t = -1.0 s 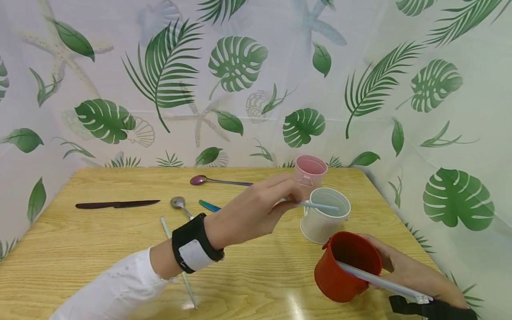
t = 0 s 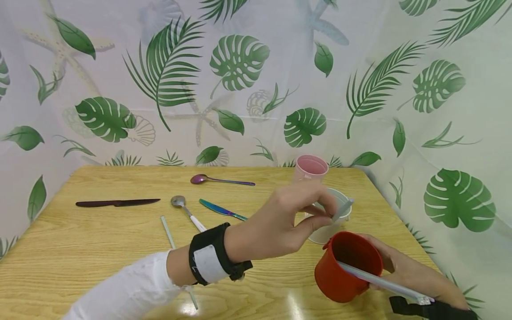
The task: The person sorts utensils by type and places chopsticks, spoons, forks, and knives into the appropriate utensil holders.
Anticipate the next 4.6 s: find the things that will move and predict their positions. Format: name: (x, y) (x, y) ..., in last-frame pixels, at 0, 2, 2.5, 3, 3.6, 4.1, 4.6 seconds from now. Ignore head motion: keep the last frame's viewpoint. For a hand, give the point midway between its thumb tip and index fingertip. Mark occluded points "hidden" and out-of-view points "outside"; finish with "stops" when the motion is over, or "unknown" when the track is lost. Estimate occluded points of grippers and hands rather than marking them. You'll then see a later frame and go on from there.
pale blue chopstick: (341, 212) (358, 262) (362, 265) (365, 271) (375, 284) (380, 285) (379, 285)
left hand: (334, 215) (351, 255) (350, 257) (348, 261) (348, 267) (349, 268) (347, 261)

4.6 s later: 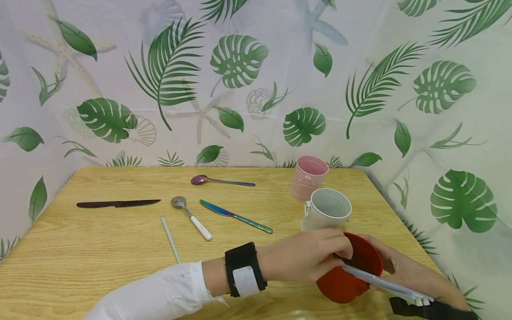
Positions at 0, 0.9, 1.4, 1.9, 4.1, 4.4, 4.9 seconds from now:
left hand: (345, 256) (267, 200) (213, 187) (187, 196) (193, 241) stops

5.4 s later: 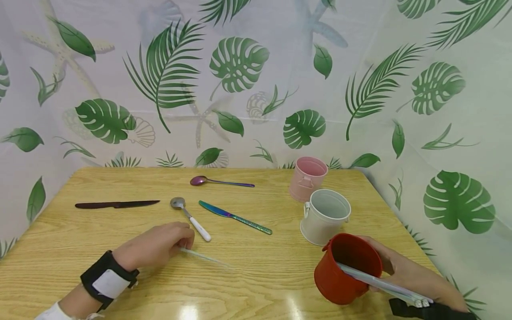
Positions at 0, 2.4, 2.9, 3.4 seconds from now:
pale green chopstick: (190, 252) (284, 196) (325, 200) (345, 227)
left hand: (200, 241) (288, 204) (325, 213) (343, 229)

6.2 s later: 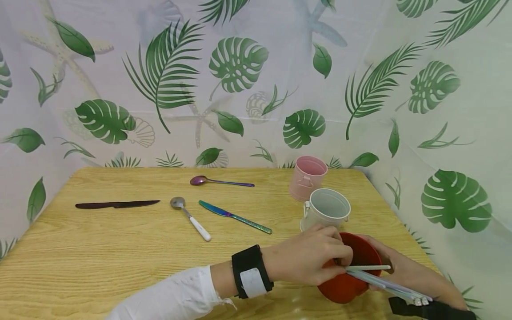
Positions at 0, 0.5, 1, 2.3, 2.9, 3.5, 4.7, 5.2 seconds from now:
pale green chopstick: (362, 268) (371, 277) (374, 285) hidden hidden hidden hidden hidden
left hand: (345, 261) (343, 262) (327, 233) (282, 196) (273, 190) (257, 177) (253, 185) (255, 203)

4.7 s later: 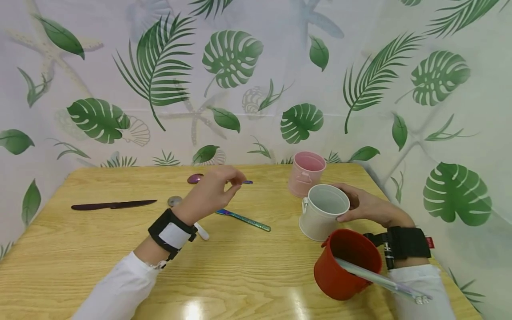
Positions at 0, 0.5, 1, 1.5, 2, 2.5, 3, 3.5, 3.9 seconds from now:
iridescent blue-green table knife: (234, 215) (234, 215) (234, 215) (244, 221) (235, 215) (234, 217) (235, 217) (235, 215) (244, 203)
left hand: (253, 184) (255, 201) (256, 210) (255, 214) (254, 214) (256, 214) (257, 214) (257, 212) (262, 202)

